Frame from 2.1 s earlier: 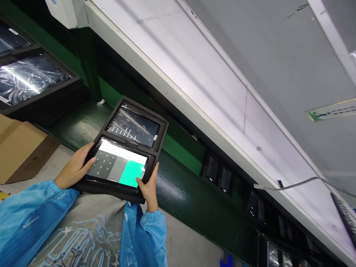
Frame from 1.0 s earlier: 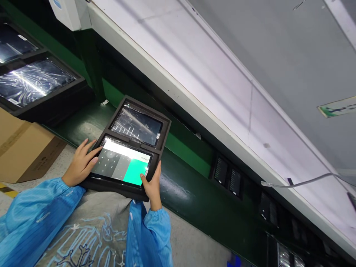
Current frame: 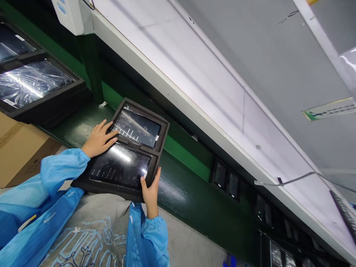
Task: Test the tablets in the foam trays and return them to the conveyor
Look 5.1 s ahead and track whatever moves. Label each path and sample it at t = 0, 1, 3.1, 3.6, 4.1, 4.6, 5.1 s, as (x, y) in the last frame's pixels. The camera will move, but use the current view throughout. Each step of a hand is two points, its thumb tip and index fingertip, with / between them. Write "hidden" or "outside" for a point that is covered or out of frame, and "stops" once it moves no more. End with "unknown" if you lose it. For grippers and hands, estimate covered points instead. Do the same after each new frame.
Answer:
left hand: (116, 138)/(119, 132) (109, 134)/(112, 126) (112, 143)/(119, 131) (130, 115)/(130, 112) (131, 114)/(131, 112) (131, 115)/(131, 112) (131, 114)/(130, 108)
right hand: (144, 177)/(160, 168) (119, 175)/(125, 160) (184, 156)/(179, 155) (132, 159)/(128, 156) (111, 151)/(113, 144) (116, 152)/(118, 144) (154, 132)/(154, 128)

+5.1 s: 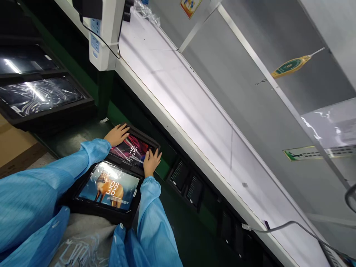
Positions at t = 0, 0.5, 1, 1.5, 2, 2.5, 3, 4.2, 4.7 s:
left hand: (128, 134)/(129, 128) (93, 190)/(103, 187) (88, 183)/(86, 166) (87, 185)/(86, 166) (91, 174)/(91, 159) (119, 141)/(117, 132) (121, 141)/(122, 136) (122, 142)/(124, 135) (109, 142)/(110, 134)
right hand: (147, 154)/(147, 150) (149, 152)/(150, 150) (135, 155)/(133, 150) (125, 153)/(127, 146) (153, 158)/(158, 156) (150, 159)/(155, 155) (147, 159)/(156, 154) (146, 159)/(155, 154) unknown

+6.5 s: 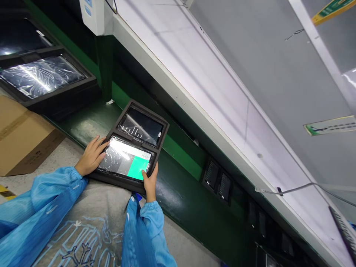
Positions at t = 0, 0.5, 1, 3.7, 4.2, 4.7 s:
black foam tray with two tablets: (134, 142) (134, 142) (134, 142) hidden (203, 156) (203, 156)
left hand: (104, 153)/(109, 142) (111, 142)/(116, 135) (126, 136)/(128, 127) unknown
right hand: (144, 170)/(156, 161) (149, 168)/(158, 163) (119, 171)/(125, 160) unknown

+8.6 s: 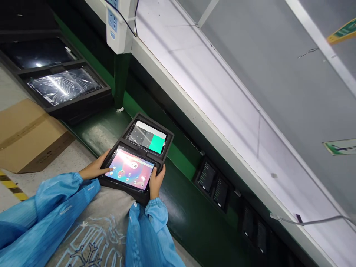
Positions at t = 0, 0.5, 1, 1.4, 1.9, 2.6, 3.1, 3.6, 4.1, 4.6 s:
left hand: (112, 167)/(110, 147) (134, 132)/(131, 124) (136, 132)/(136, 127) (140, 136)/(141, 130) (139, 133)/(138, 125) (137, 132)/(136, 124) (116, 166)/(117, 151) (114, 164)/(118, 154) (118, 170)/(122, 161) (116, 168)/(119, 155)
right hand: (157, 168)/(164, 164) (164, 146)/(168, 145) (163, 147)/(168, 145) (163, 147)/(169, 145) (162, 148)/(168, 145) (164, 146)/(169, 146) (148, 180)/(157, 173) stops

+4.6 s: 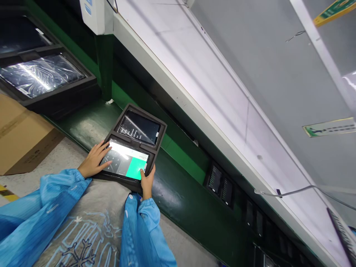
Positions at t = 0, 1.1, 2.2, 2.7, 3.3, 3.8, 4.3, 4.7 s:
black foam tray with two tablets: (133, 144) (133, 144) (150, 159) (170, 155) (194, 150) stops
left hand: (110, 161)/(112, 147) (121, 136)/(123, 128) (124, 161)/(126, 160) (107, 156)/(114, 154) (126, 138)/(128, 134) (138, 119)/(137, 117) (138, 118)/(137, 115) (128, 123)/(129, 117)
right hand: (142, 170)/(153, 163) (125, 172)/(123, 164) (170, 185)/(165, 185) unknown

